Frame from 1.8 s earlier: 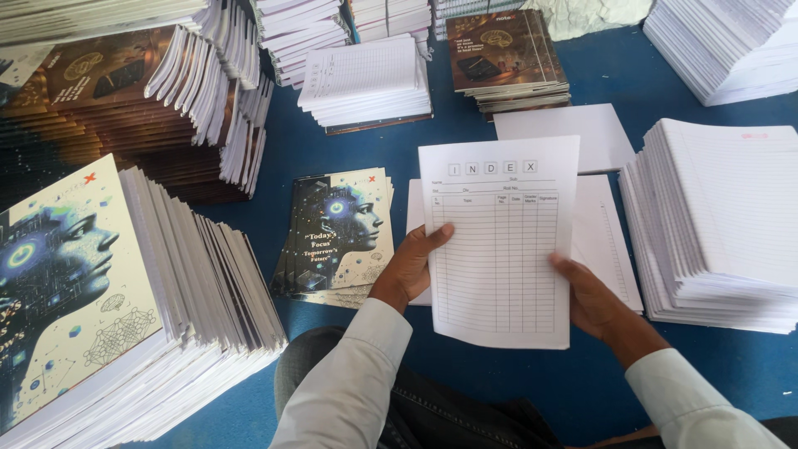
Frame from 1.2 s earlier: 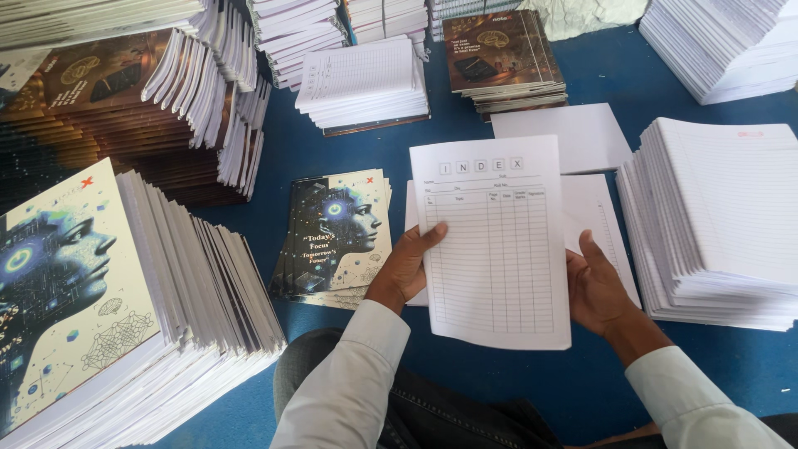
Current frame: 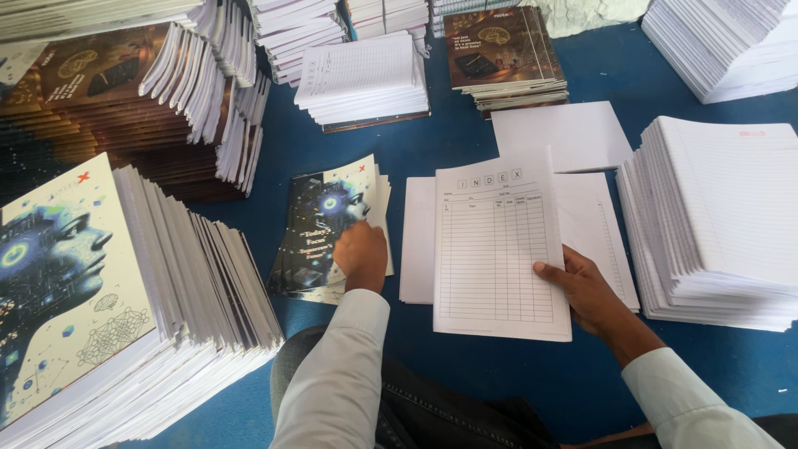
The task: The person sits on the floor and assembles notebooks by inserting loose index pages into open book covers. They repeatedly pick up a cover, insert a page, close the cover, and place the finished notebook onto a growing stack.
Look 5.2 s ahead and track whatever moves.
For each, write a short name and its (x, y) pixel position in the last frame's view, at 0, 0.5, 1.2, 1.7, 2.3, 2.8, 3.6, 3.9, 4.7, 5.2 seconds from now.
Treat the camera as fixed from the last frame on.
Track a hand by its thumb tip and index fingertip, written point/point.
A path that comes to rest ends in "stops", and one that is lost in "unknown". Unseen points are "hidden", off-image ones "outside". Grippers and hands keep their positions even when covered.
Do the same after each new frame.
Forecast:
page bundle with index sheet: (500, 247) (500, 239) (528, 246) (543, 239) hidden hidden hidden hidden hidden hidden
notebook cover with blue face print: (332, 227) (396, 213) (468, 246) (478, 231) (491, 246) (493, 242) (494, 240) (489, 240) (465, 223) (292, 175)
left hand: (374, 229)/(368, 238) (401, 213)/(398, 214) (438, 248)/(415, 246) (437, 232)/(419, 218) (425, 220)/(438, 219) (425, 217)/(438, 218) (436, 220)/(444, 226) (432, 221)/(443, 227) (399, 210)/(412, 213) (359, 211)/(391, 211)
right hand: (536, 267)/(534, 253) (536, 261)/(539, 244) (538, 269)/(537, 256) (540, 262)/(534, 247) (537, 270)/(525, 249) (540, 272)/(526, 256) (539, 272)/(526, 261) (534, 274)/(524, 251) (528, 273)/(522, 255) (394, 224)/(375, 203)

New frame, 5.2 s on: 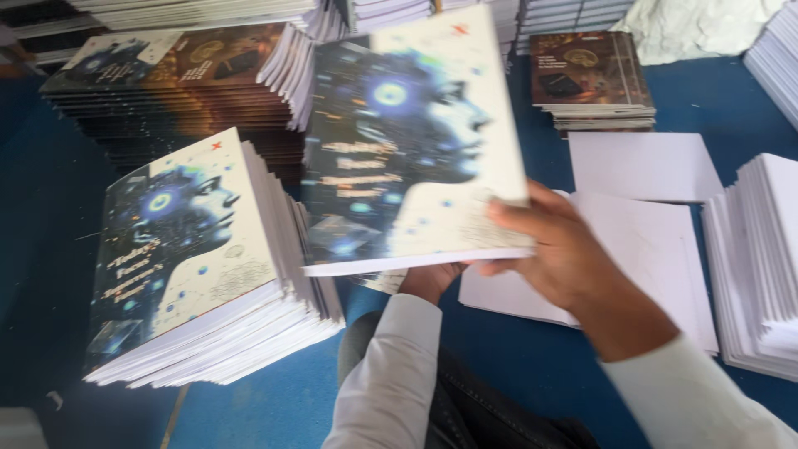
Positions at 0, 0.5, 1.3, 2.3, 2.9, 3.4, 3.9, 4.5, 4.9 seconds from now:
notebook cover with blue face print: (411, 147) (178, 204) (173, 236) stops
folded white index sheet: (623, 243) (623, 243) (623, 243) (623, 243) (580, 253) (576, 253) (583, 253) (594, 250) (607, 251)
left hand: (438, 197)/(468, 201) (441, 221)/(459, 227) (446, 222)/(461, 227) (461, 241)/(464, 245) (482, 245)/(478, 255) (479, 240)/(475, 247) (501, 236)/(494, 243) (494, 243)/(495, 237) (495, 243)/(495, 237)
right hand: (496, 204)/(473, 185) (244, 236)/(236, 201) (228, 253)/(245, 227) (470, 224)/(481, 207) (494, 307)/(508, 279) (507, 278)/(519, 286) (497, 286)/(500, 286) (703, 252)/(725, 236) (790, 263)/outside

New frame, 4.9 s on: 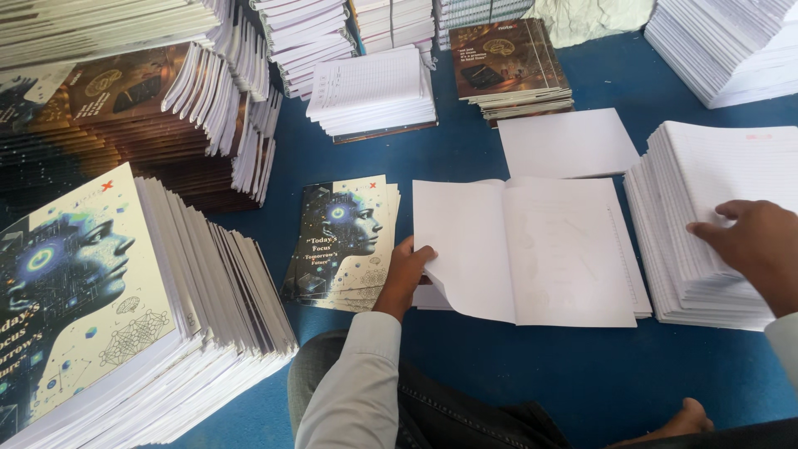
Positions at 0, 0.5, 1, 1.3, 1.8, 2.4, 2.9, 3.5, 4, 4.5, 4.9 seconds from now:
folded white index sheet: (517, 252) (513, 253) (509, 256) (507, 255) (503, 254) (487, 246) (512, 266) (521, 241) stops
bundle of ruled pages: (741, 197) (744, 217) (739, 229) (726, 228) (708, 213) (570, 217) (565, 228) hidden hidden hidden hidden
left hand: (433, 251)/(434, 244) (431, 248)/(434, 238) (430, 248)/(433, 239) (429, 246)/(432, 239) (430, 238)/(433, 235) (422, 222)/(462, 223) (477, 258)/(469, 246) (457, 234)/(472, 237) (452, 230)/(468, 233) (454, 230)/(469, 234) (466, 237)/(476, 239)
right hand: (692, 232)/(721, 220) (715, 236)/(743, 236) (731, 236)/(753, 230) (740, 237)/(761, 231) (759, 234)/(772, 227) (603, 243)/(613, 228) (583, 263)/(588, 251) (568, 264)/(560, 244) (569, 268)/(559, 245) (567, 271)/(555, 248) (561, 270)/(547, 254)

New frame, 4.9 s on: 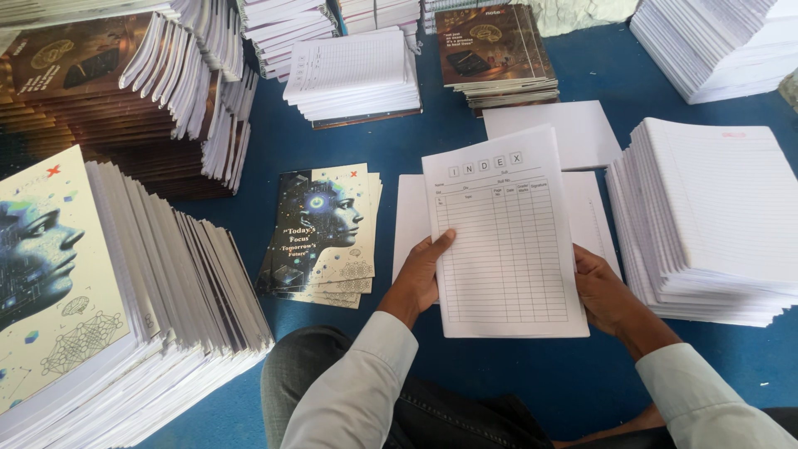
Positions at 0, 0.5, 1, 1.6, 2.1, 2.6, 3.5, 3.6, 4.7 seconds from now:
folded white index sheet: (505, 236) (508, 230) (503, 241) (503, 239) (509, 247) (509, 251) (526, 244) (534, 240) (548, 247)
notebook cover with blue face print: (319, 226) (319, 226) (319, 226) (319, 226) (319, 226) (317, 232) (390, 208) (395, 211) (467, 254)
left hand: (455, 232)/(464, 234) (462, 232)/(470, 224) (461, 234)/(475, 232) (458, 231)/(464, 230) (382, 256)/(343, 237) (364, 247)/(360, 250) (406, 212)/(398, 240) (410, 213)/(402, 242) (489, 252)/(491, 272)
right hand: (550, 267)/(536, 250) (556, 246)/(544, 239) (581, 233)/(538, 245) (540, 266)/(538, 252) (545, 267)/(543, 253) (544, 270)/(541, 257) (561, 262)/(562, 250) (572, 258)/(570, 247) (550, 265)/(551, 255)

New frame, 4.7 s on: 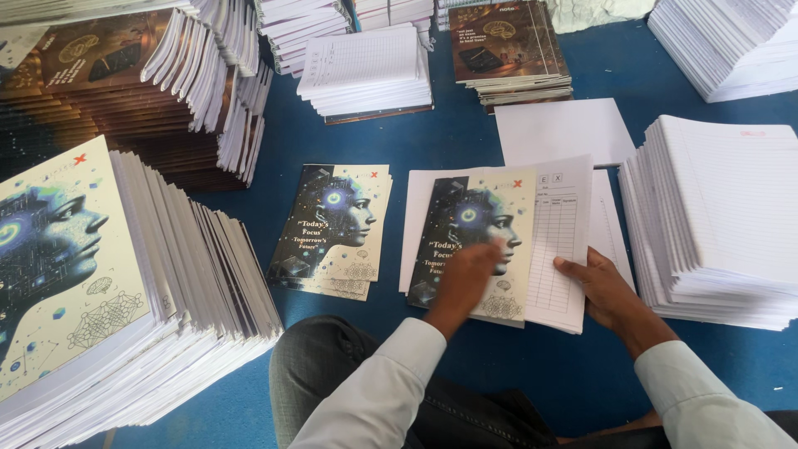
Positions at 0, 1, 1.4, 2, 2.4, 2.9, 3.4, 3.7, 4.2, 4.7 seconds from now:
folded white index sheet: (557, 243) (584, 290) hidden hidden hidden hidden hidden hidden hidden hidden
notebook cover with blue face print: (474, 247) (514, 242) (519, 235) (520, 233) (521, 233) (518, 229) (507, 224) (498, 226) (479, 202) (272, 124)
left hand: (497, 247)/(498, 267) (448, 219)/(457, 220) (448, 216)/(461, 213) (449, 217)/(461, 214) (454, 219)/(465, 214) (459, 222)/(463, 217) (445, 219)/(453, 215) (440, 216)/(446, 212) (399, 195)/(420, 197) (376, 213)/(398, 220)
right hand: (559, 262)/(559, 251) (566, 261)/(552, 243) (564, 264)/(551, 248) (562, 265)/(550, 252) (562, 268)/(551, 264) (557, 271)/(547, 263) (558, 246)/(560, 219) (559, 244)/(545, 245) (539, 260)/(530, 237) (377, 194)/(359, 177)

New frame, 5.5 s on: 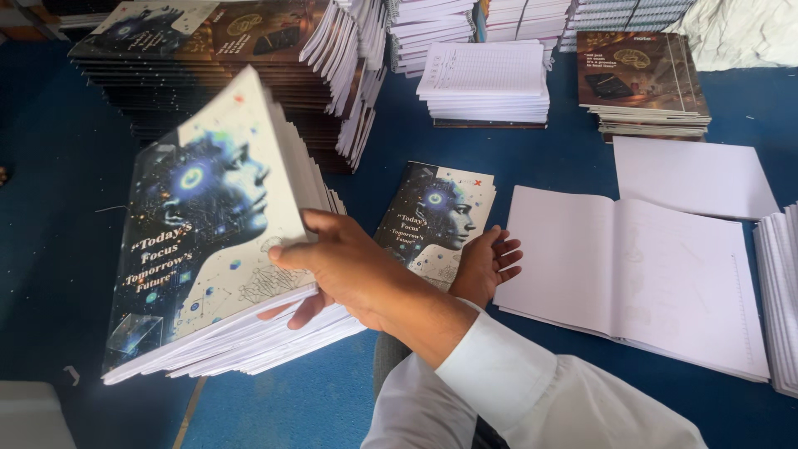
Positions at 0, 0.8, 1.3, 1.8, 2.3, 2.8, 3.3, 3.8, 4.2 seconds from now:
folded white index sheet: (621, 269) (621, 269) (621, 269) (630, 274) (632, 275) (638, 275) (634, 272) stops
left hand: (495, 227)/(503, 235) (498, 227)/(505, 234) (497, 247)/(495, 251) (517, 250)/(511, 263) (517, 243)/(510, 251) (541, 253)/(537, 261) (544, 254)/(534, 259) (546, 250)/(544, 245) (544, 248)/(544, 240)
right hand: (273, 251)/(263, 236) (301, 242)/(338, 211) (527, 266)/(535, 250) (538, 320)/(549, 300) (551, 290)/(558, 296) (542, 297)/(547, 299) (714, 276)/(734, 268) outside outside

